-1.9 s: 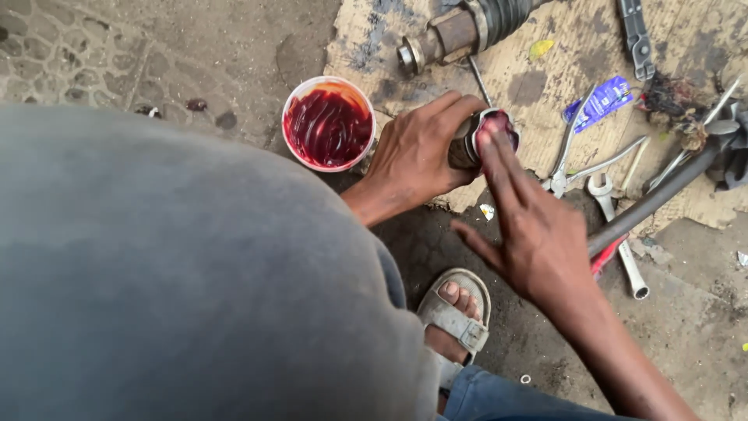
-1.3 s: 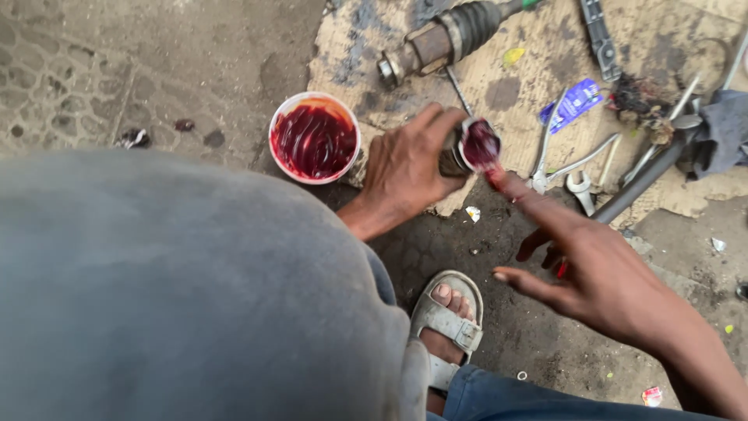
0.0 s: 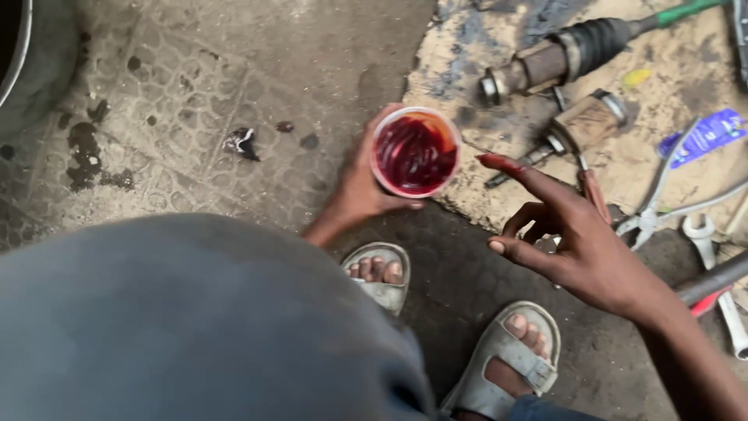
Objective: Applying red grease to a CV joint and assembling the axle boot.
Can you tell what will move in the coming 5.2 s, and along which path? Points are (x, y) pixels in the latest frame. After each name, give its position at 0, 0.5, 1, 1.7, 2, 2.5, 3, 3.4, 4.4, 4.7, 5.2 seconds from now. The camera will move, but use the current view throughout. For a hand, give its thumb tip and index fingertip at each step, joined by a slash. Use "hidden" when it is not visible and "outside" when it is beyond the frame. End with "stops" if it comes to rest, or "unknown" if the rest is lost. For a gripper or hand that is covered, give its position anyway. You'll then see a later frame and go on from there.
white tub of red grease: (415, 152) (438, 159) (446, 165) (446, 154) (447, 148) (439, 147) (445, 154) (427, 137) (437, 136) stops
metal CV joint housing with splined shaft: (582, 124) (582, 124) (582, 124) (582, 124) (582, 124) (582, 124) (582, 124) (582, 124) (570, 183) (569, 183) (563, 181)
left hand: (426, 207)/(394, 105) (451, 201)/(436, 119) (447, 190)/(448, 126) (449, 180)/(437, 115) (454, 181)/(434, 108) (453, 186)/(426, 107) (453, 188)/(439, 109) (382, 175)/(402, 92) (584, 218)/(588, 158) (594, 210)/(582, 163) (585, 209)/(572, 149)
right hand: (495, 247)/(495, 156) (493, 196)/(459, 146) (442, 251)/(431, 173) (447, 221)/(469, 135) (405, 239)/(458, 158) (455, 268)/(466, 177) (432, 226)/(438, 174) (562, 295)/(536, 208) (579, 261)/(699, 176) (522, 287)/(624, 187) (611, 320)/(654, 197)

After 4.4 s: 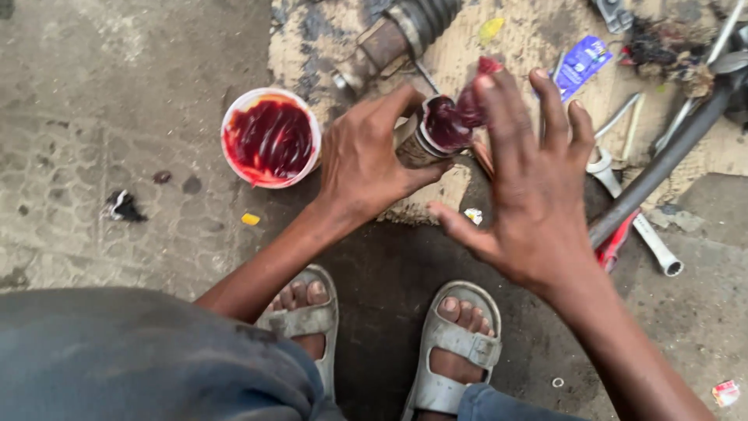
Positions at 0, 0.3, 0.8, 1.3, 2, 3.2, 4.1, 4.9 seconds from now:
white tub of red grease: (271, 138) (271, 138) (271, 138) (271, 138) (271, 138) (271, 138) (313, 132) (308, 139)
metal CV joint housing with splined shaft: (432, 131) (428, 131) (422, 131) (420, 131) (416, 130) (450, 81) (398, 87) (398, 87)
left hand: (444, 161)/(420, 102) (445, 149)/(415, 109) (439, 152)/(400, 98) (434, 157)/(393, 98) (429, 151)/(391, 94) (453, 104)/(425, 45) (333, 162)/(281, 86) (325, 171)/(294, 95)
right hand: (433, 204)/(492, 87) (386, 247)/(443, 119) (463, 251)/(468, 120) (463, 233)/(436, 107) (435, 233)/(436, 136) (506, 205)/(527, 118) (292, 193)/(301, 116) (301, 221)/(308, 163)

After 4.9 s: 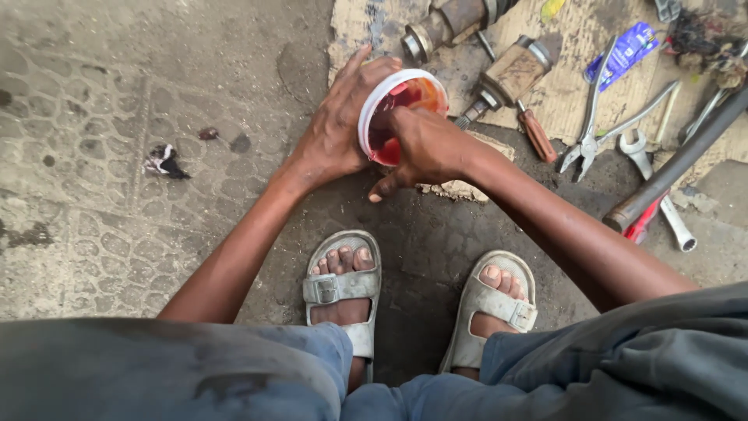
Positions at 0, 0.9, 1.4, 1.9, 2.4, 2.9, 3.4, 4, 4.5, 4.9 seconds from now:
white tub of red grease: (401, 116) (369, 91) (369, 91) (369, 91) (369, 91) (369, 91) (369, 91) (369, 91) (377, 93) (388, 90)
metal CV joint housing with splined shaft: (512, 74) (551, 67) (528, 130) (514, 130) (502, 122) (494, 122) (552, 83) (527, 82) stops
left hand: (406, 151)/(400, 66) (556, 92)/(542, 40) (543, 160)/(543, 98) (536, 156)/(529, 101) (520, 152)/(500, 91) (529, 151)/(493, 86) (561, 117)/(556, 55) (373, 183)/(371, 158) (398, 134)/(345, 35) (405, 135)/(377, 38)
right hand: (378, 201)/(383, 141) (599, 204)/(666, 122) (509, 217)/(609, 103) (538, 233)/(554, 139) (500, 209)/(517, 127) (520, 158)/(507, 129) (692, 185)/(685, 157) (561, 159)/(562, 98) (397, 127)/(390, 66) (376, 172)/(369, 81)

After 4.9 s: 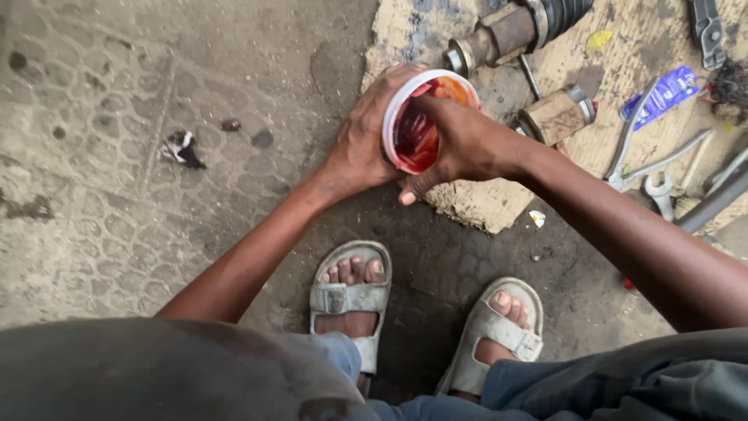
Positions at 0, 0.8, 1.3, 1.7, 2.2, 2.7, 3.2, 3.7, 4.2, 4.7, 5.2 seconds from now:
white tub of red grease: (427, 119) (418, 111) (383, 100) stops
metal CV joint housing with splined shaft: (554, 118) (554, 118) (554, 118) (553, 134) (526, 169) (520, 173) (512, 171) (513, 178) (503, 152) (498, 154) (496, 155)
left hand: (436, 163)/(422, 68) (418, 160)/(415, 60) (572, 170)/(606, 125) (583, 154)/(570, 128) (585, 210)/(578, 153) (573, 211)/(547, 161) (554, 211)/(533, 155) (535, 190)/(521, 160) (542, 192)/(501, 138) (527, 187)/(497, 140) (533, 202)/(511, 143)
right hand: (407, 200)/(404, 107) (476, 216)/(449, 137) outside outside (531, 266)/(633, 177) (556, 321)/(586, 192) (588, 322)/(609, 170) (520, 296)/(598, 168) (582, 280)/(634, 156) (502, 292)/(558, 166) (550, 210)/(605, 106)

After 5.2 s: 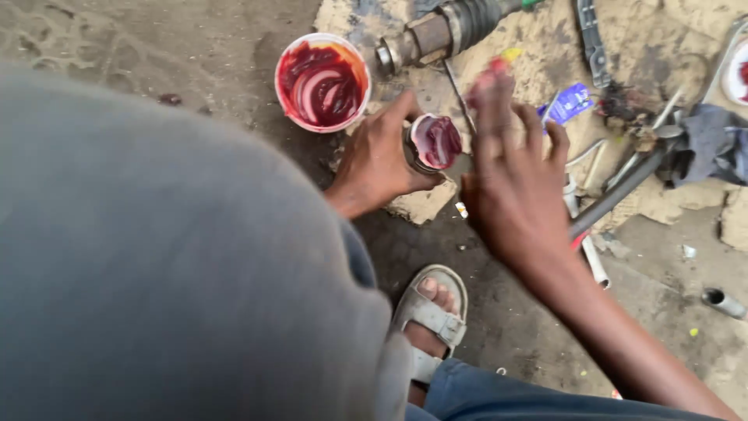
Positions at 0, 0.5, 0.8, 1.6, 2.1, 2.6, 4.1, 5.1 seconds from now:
metal CV joint housing with splined shaft: (431, 144) (432, 137) (430, 137) (443, 141) (432, 133) (435, 150) (426, 137) (440, 120)
left hand: (450, 178)/(427, 119) (443, 171)/(417, 113) (447, 177)/(421, 105) (454, 169)/(429, 110) (455, 164)/(435, 119) (446, 178)/(438, 132) (437, 170)/(421, 112) (452, 165)/(419, 90)
right hand: (458, 181)/(498, 89) (490, 216)/(467, 149) (437, 232)/(496, 110) (408, 202)/(485, 100) (416, 259)/(462, 164) (415, 199)/(435, 142) (419, 204)/(449, 104) (443, 171)/(512, 80)

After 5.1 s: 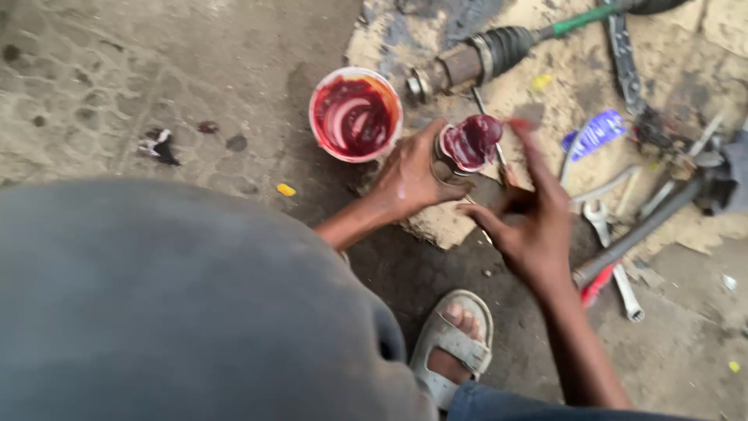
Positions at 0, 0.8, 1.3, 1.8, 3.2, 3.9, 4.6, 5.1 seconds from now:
metal CV joint housing with splined shaft: (463, 149) (457, 149) (463, 170) (465, 169) (461, 163) (462, 170) (456, 157) (445, 157)
left hand: (472, 191)/(442, 118) (464, 191)/(445, 131) (462, 202)/(456, 150) (467, 199)/(456, 153) (463, 196)/(455, 147) (471, 200)/(458, 151) (463, 194)/(458, 125) (444, 201)/(456, 135)
right hand: (468, 201)/(539, 120) (502, 208)/(505, 168) (496, 148)/(497, 190) (491, 185)/(489, 159) (422, 238)/(481, 148) (449, 250)/(504, 141) (455, 222)/(521, 136) (409, 251)/(472, 163)

